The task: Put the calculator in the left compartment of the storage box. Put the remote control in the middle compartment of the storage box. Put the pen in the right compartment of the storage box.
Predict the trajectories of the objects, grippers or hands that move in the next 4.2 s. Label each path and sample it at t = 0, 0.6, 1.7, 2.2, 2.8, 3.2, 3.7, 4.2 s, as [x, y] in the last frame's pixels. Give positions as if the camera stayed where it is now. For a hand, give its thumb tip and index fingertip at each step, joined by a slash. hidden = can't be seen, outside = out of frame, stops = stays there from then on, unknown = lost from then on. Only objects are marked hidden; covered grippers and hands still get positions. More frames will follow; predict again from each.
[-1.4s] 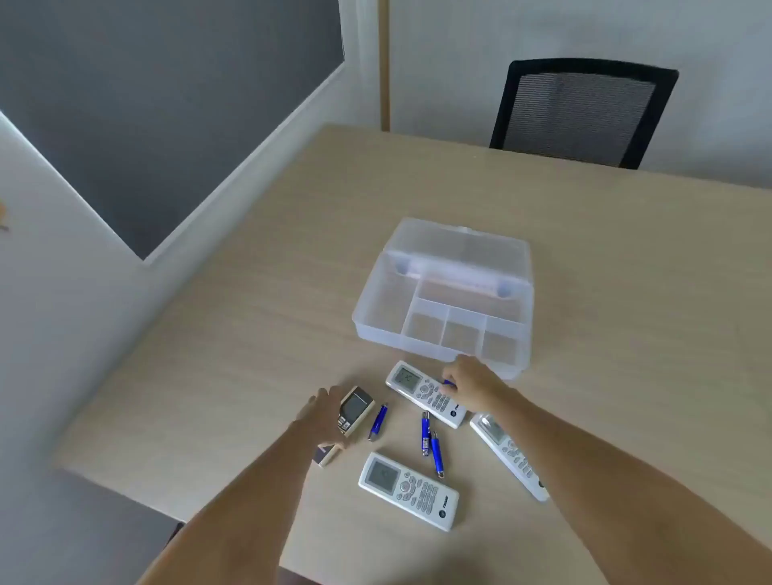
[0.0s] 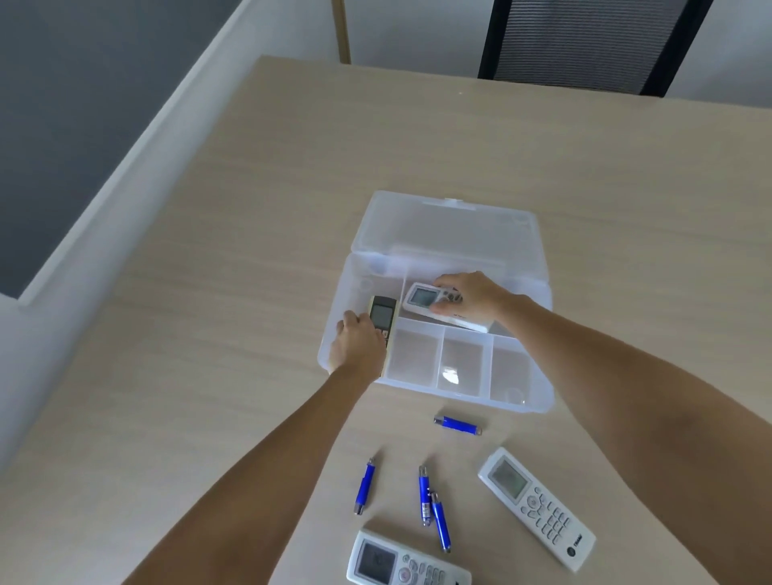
dark calculator with cream edges: [379, 328] [380, 342] hidden [384, 344] stops
white remote control: [446, 308] [450, 325] [450, 325] hidden hidden hidden hidden hidden
white remote control: [537, 508] [537, 508] [539, 346] [452, 310] [459, 315] hidden hidden hidden
white remote control: [408, 569] [408, 569] [380, 332] [370, 308] [422, 292] [458, 309] [452, 306] [452, 306]
short blue pen: [457, 425] [457, 425] [457, 425] [457, 425] [457, 425] [457, 425] [457, 425] [474, 435]
left hand: [370, 329]/[362, 329] [382, 364]/[392, 344] [386, 368]/[362, 346] [380, 335]/[357, 320] [420, 319]/[400, 284] [452, 292]/[451, 291] [413, 329]/[410, 313] [356, 475]/[350, 464]
right hand: [432, 308]/[436, 285] [480, 335]/[468, 318] [531, 364]/[541, 338] [451, 328]/[446, 300] [538, 297]/[522, 276] [543, 335]/[557, 302] [518, 359]/[512, 334] [491, 469]/[475, 440]

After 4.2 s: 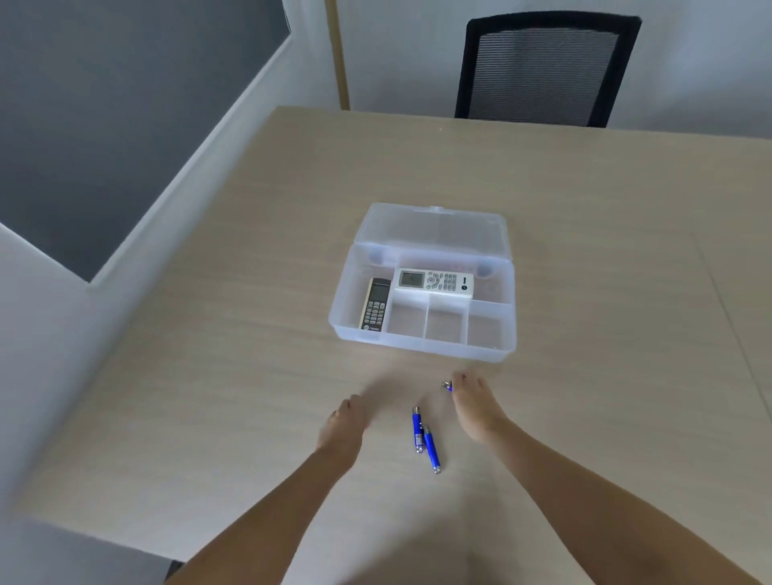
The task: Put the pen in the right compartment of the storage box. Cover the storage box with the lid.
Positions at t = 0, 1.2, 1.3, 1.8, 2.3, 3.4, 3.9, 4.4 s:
short blue pen: [417, 429] [400, 382] [406, 371] hidden hidden hidden hidden hidden
short blue pen: [432, 450] [402, 383] [408, 373] hidden hidden hidden hidden hidden
short blue pen: [458, 387] [471, 334] [473, 337] hidden hidden hidden hidden hidden
translucent storage box lid: [434, 229] [434, 229] [434, 229] [434, 229] [434, 229] [446, 197] [427, 283] [426, 289]
left hand: [360, 414]/[355, 409] [397, 352]/[403, 358] [408, 346]/[413, 349] [495, 326]/[503, 313] [430, 295]/[434, 280] [398, 335]/[335, 289] [343, 280]/[328, 298] [387, 334]/[333, 302]
right hand: [472, 410]/[459, 391] [480, 338]/[476, 337] [475, 336]/[469, 338] [509, 313]/[511, 310] [458, 286]/[464, 281] [494, 222]/[503, 227] [479, 303]/[491, 298] [458, 340]/[520, 307]

